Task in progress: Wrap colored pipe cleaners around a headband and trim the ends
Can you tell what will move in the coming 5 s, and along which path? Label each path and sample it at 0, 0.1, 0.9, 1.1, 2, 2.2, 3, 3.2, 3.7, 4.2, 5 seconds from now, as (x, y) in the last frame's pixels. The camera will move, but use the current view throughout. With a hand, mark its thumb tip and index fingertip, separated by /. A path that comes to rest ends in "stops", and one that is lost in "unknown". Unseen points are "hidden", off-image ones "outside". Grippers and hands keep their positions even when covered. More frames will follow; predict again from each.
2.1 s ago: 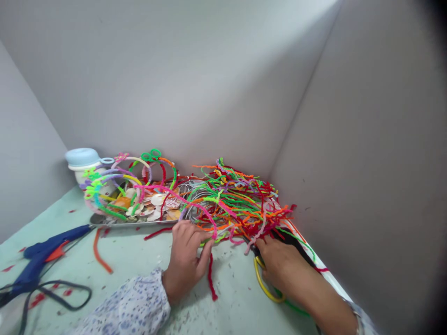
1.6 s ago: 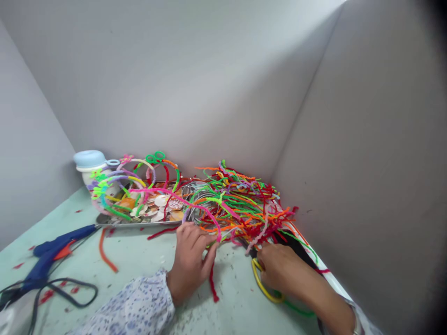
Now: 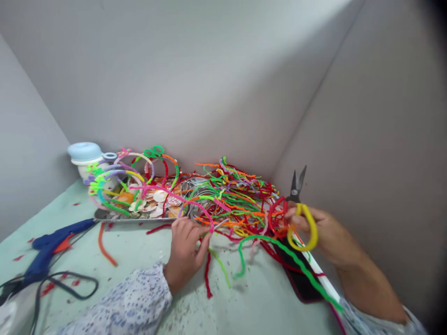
yellow-handled scissors: (298, 212) (291, 211) (251, 251) (241, 255) (249, 259) (249, 264) (244, 267) (245, 264) (264, 251) (254, 256) (262, 244)
partly wrapped multicolor headband: (199, 198) (199, 197) (203, 197) (203, 196) (198, 195) (199, 195) (200, 198) (200, 197) (218, 197) (225, 202) (220, 208)
long pink pipe cleaner: (177, 195) (177, 196) (176, 196) (176, 198) (171, 198) (172, 197) (175, 197) (171, 204) (217, 188) (231, 193) (222, 198)
bent green pipe cleaner: (290, 253) (273, 268) (277, 327) stops
left hand: (207, 235)/(210, 233) (207, 235)/(210, 233) (212, 239)/(215, 238) (212, 237)/(213, 240) (210, 234)/(211, 234) (210, 233)/(210, 234) (209, 235)/(211, 237) (209, 234)/(210, 237) (215, 237)/(220, 238) (215, 234)/(223, 235) (213, 237)/(220, 234)
right hand: (286, 218)/(284, 221) (284, 217)/(283, 220) (244, 252)/(240, 228) (242, 258)/(233, 234) (255, 262)/(241, 237) (258, 269)/(238, 240) (252, 271)/(234, 245) (249, 267)/(234, 241) (254, 258)/(248, 232) (256, 261)/(243, 240) (245, 255)/(240, 231)

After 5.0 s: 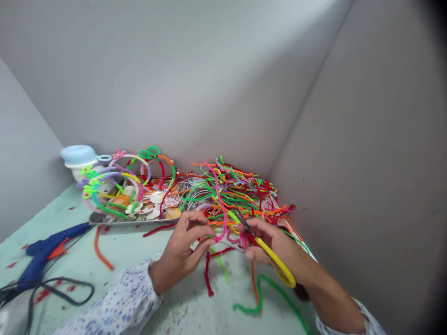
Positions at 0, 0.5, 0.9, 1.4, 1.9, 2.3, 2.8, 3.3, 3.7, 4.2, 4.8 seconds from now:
yellow-handled scissors: (260, 242) (254, 255) (248, 262) (251, 263) (246, 266) (245, 271) (244, 274) (245, 282) (243, 283) (241, 282) (240, 279)
partly wrapped multicolor headband: (217, 207) (217, 208) (215, 218) (212, 219) (215, 221) stops
long pink pipe cleaner: (219, 197) (224, 196) (229, 198) (228, 198) (227, 200) (225, 202) (225, 204) (225, 210) (227, 211) (223, 211) (214, 209)
left hand: (210, 237)/(216, 233) (217, 244)/(221, 242) (220, 249)/(221, 240) (213, 245)/(213, 236) (214, 249)/(207, 238) (212, 253)/(201, 235) (213, 261)/(203, 233) (215, 269)/(207, 242) (214, 267)/(208, 242) stops
right hand: (242, 255)/(238, 230) (239, 259)/(237, 234) (233, 271)/(229, 244) (245, 276)/(233, 248) (240, 274)/(229, 251) (235, 286)/(228, 259) (234, 290)/(226, 265) (237, 301)/(223, 273) (241, 292)/(224, 271) (246, 288)/(224, 267) (247, 284)/(227, 267)

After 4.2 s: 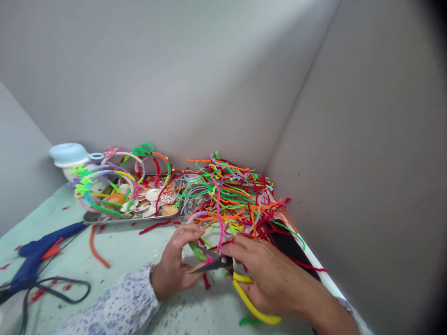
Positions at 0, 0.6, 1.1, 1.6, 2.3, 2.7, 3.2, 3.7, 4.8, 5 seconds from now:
yellow-handled scissors: (236, 274) (235, 272) (234, 270) (233, 268) (233, 266) (233, 266) (232, 264) (233, 264) (234, 262) (235, 261)
long pink pipe cleaner: (218, 207) (209, 205) (210, 207) (207, 205) (209, 200) (209, 199) (209, 199) (210, 196) stops
left hand: (209, 260)/(201, 237) (208, 259)/(199, 237) (209, 260)/(198, 237) (209, 261)/(197, 236) (207, 256)/(197, 234) (208, 255)/(198, 234) (206, 255)/(197, 234) (206, 255)/(197, 233) (202, 251)/(200, 232) (203, 251)/(200, 231)
right hand: (241, 280)/(220, 261) (242, 276)/(222, 260) (243, 273)/(224, 260) (245, 269)/(222, 257) (242, 266)/(224, 258) (242, 264)/(224, 257) (241, 261)/(223, 254) (243, 260)/(225, 254) (245, 258)/(224, 249) (245, 257)/(224, 249)

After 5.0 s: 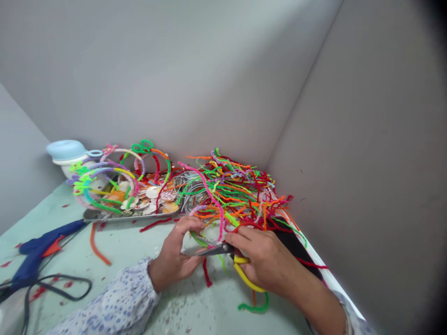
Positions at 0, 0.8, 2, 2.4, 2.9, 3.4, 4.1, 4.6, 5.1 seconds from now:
yellow-handled scissors: (236, 258) (236, 258) (251, 220) (240, 232) stops
partly wrapped multicolor headband: (210, 208) (210, 207) (201, 197) (204, 202) (209, 210) (213, 216) (215, 217) (214, 222) (207, 219)
long pink pipe cleaner: (209, 192) (208, 191) (180, 180) (187, 187) (197, 195) (193, 199) (185, 208) (189, 212) (178, 211)
left hand: (204, 248)/(200, 228) (203, 248)/(201, 228) (196, 237)/(201, 233) (200, 243)/(207, 239) (209, 255)/(217, 253) (212, 262)/(222, 260) (212, 266)/(225, 267) (212, 269)/(229, 267) (198, 237)/(206, 232)
right hand: (247, 254)/(226, 246) (245, 252)/(224, 243) (256, 221)/(249, 207) (249, 218)/(242, 215) (226, 243)/(216, 237) (223, 247)/(231, 242) (219, 254)/(219, 249) (221, 252)/(214, 250) (224, 251)/(220, 243)

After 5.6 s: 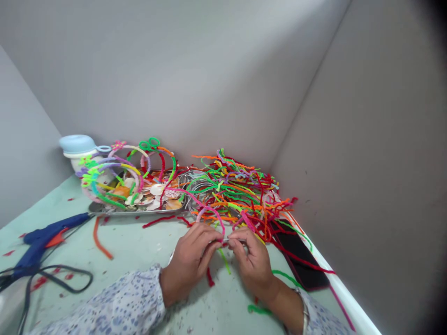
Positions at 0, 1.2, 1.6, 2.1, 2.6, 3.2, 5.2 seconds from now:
partly wrapped multicolor headband: (220, 206) (221, 201) (222, 201) (209, 188) (206, 183) (203, 175) (220, 220)
long pink pipe cleaner: (197, 201) (205, 206) (204, 203) (221, 241) (222, 242) (231, 275) (259, 276)
left hand: (217, 244)/(224, 239) (217, 244)/(223, 245) (217, 246)/(221, 249) (205, 231)/(210, 231) (202, 228)/(207, 228) (198, 223)/(204, 221) (202, 224)/(200, 225)
right hand: (233, 240)/(229, 241) (231, 243)/(226, 245) (224, 250)/(223, 230) (222, 251)/(221, 243) (218, 253)/(221, 249) (232, 270)/(224, 274) (245, 224)/(237, 223)

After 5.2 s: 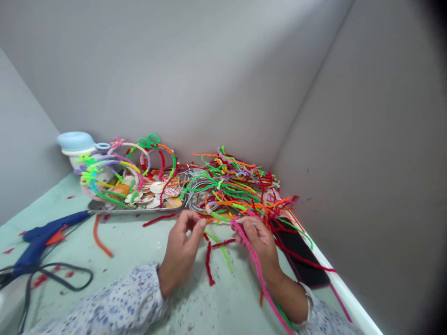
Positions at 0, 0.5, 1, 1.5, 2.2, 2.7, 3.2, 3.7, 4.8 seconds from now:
partly wrapped multicolor headband: (220, 219) (219, 215) (220, 233) (218, 234) (217, 219) stops
long pink pipe cleaner: (260, 274) (255, 269) (241, 274) (254, 279) (272, 273) (337, 221) (265, 176) (246, 184) (241, 182)
left hand: (202, 222)/(200, 224) (218, 233)/(222, 237) (226, 235)/(226, 247) (226, 236)/(226, 248) (222, 237)/(224, 248) (220, 241)/(221, 251) (222, 247)/(222, 259) (222, 252)/(225, 261) (223, 243)/(223, 251)
right hand: (246, 223)/(238, 222) (235, 232)/(230, 226) (236, 241)/(232, 236) (237, 245)/(231, 238) (230, 238)/(227, 240) (227, 236)/(232, 243) (227, 242)/(231, 250) (229, 246)/(234, 254) (229, 234)/(231, 244)

